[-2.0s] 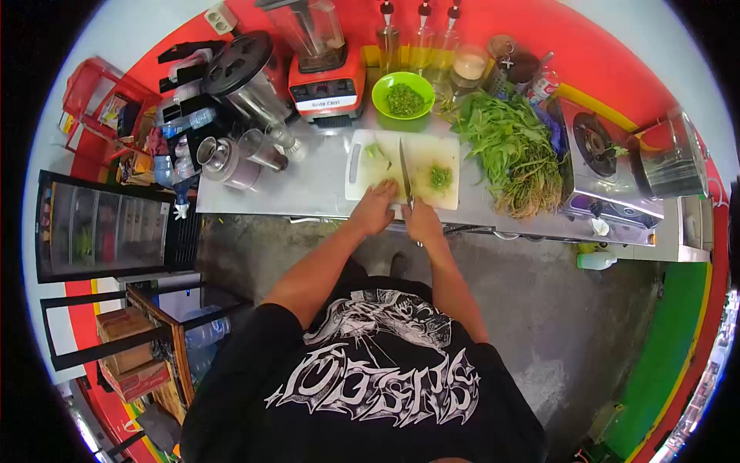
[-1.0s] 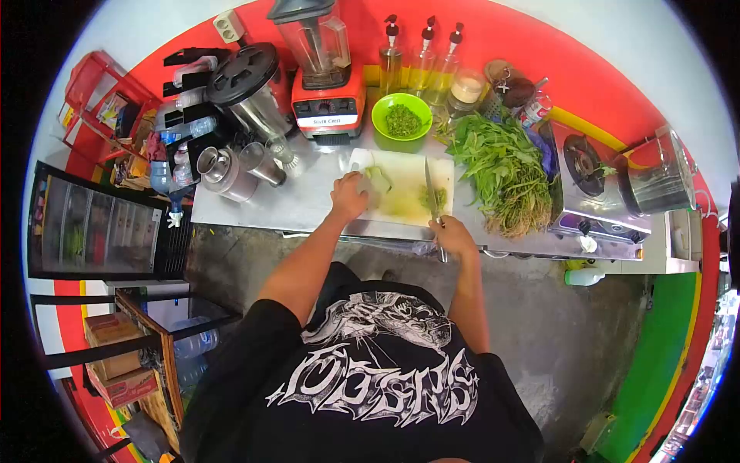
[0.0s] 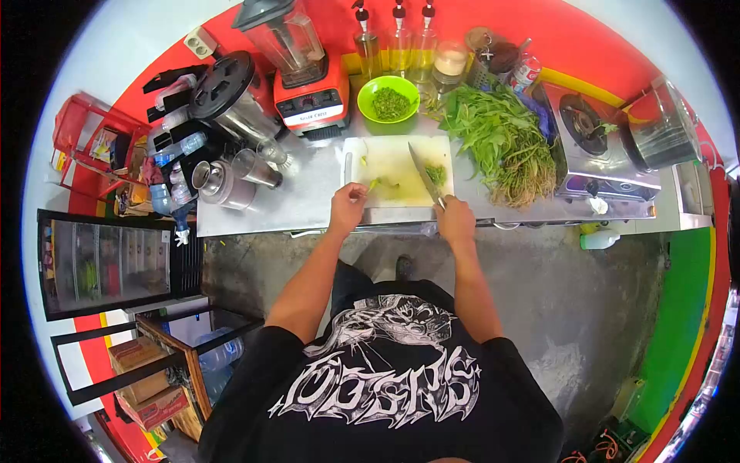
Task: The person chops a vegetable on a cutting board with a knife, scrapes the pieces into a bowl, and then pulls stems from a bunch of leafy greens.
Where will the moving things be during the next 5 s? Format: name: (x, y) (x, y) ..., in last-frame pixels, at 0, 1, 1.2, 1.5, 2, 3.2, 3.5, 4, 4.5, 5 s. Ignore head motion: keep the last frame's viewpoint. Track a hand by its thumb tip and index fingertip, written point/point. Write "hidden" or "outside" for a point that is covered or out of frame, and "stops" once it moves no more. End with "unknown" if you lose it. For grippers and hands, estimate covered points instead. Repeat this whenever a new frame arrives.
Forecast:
steel kitchen knife: (432, 189) (424, 186) (423, 187) (422, 189) (421, 192) (417, 198) (415, 193) stops
small bunch of green vegetable stalks: (379, 183) (403, 187) (405, 191) (403, 193) (402, 193) (400, 194) stops
left hand: (364, 194)/(366, 188) (397, 188)/(399, 184) (397, 202)/(405, 191) (387, 206)/(404, 191) (386, 207)/(403, 191) (384, 206)/(403, 193) (380, 208)/(402, 191) (376, 206)/(400, 190) stops
right hand: (437, 204)/(445, 203) (428, 207)/(435, 205) (426, 204)/(434, 203) (422, 207)/(432, 206) (421, 207)/(432, 206) (420, 214)/(430, 210) (414, 211)/(426, 208) stops

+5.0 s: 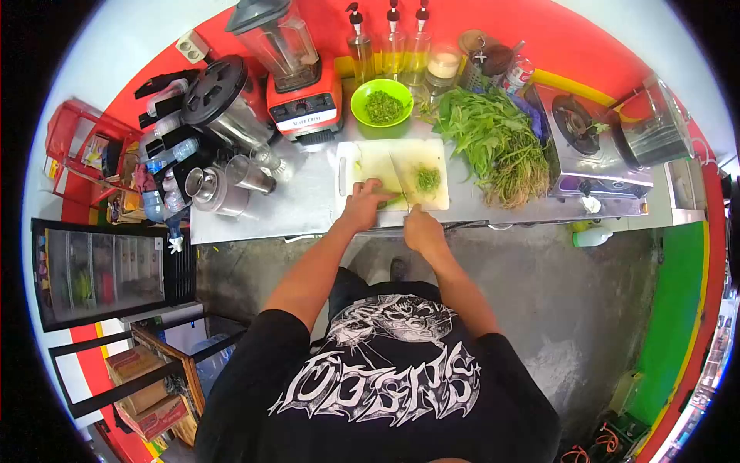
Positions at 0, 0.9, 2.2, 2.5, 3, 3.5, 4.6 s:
right hand: (408, 215)/(418, 212) (408, 220)/(420, 216) (402, 217)/(413, 214) (401, 218)/(412, 214) (401, 217)/(411, 213) (393, 212)/(406, 209) (392, 213)/(404, 209)

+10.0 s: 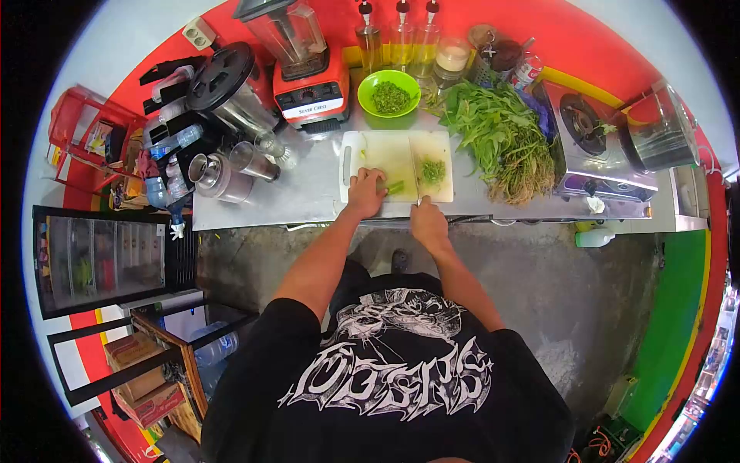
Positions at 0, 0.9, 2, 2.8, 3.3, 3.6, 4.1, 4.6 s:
steel kitchen knife: (417, 189) (407, 195) stops
left hand: (384, 190)/(382, 175) (386, 190)/(382, 175) (386, 189)/(382, 175) (387, 190)/(382, 176) (385, 190)/(382, 180) (388, 187)/(389, 183) stops

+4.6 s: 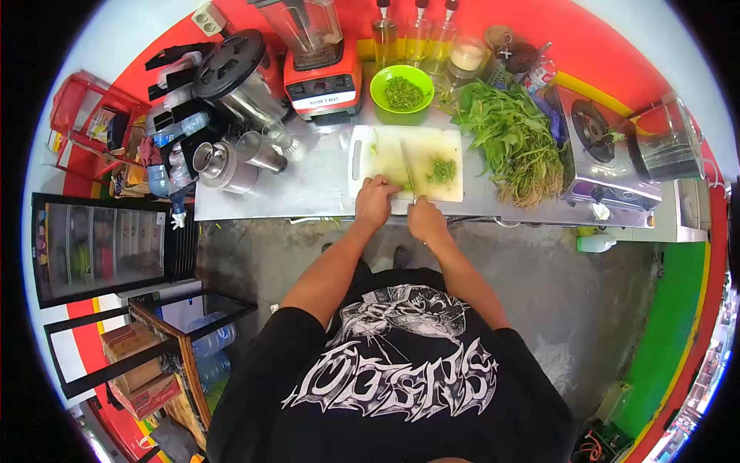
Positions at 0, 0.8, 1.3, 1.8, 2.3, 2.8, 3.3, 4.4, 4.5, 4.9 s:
steel kitchen knife: (413, 190) (409, 189) (434, 181) (422, 181) (418, 186) stops
right hand: (410, 206)/(420, 204) (406, 204)/(416, 204) (427, 193)/(438, 195) (416, 197)/(428, 197) (413, 202)/(424, 202) (412, 201)/(424, 203) (410, 199)/(422, 199) (410, 201)/(419, 202) stops

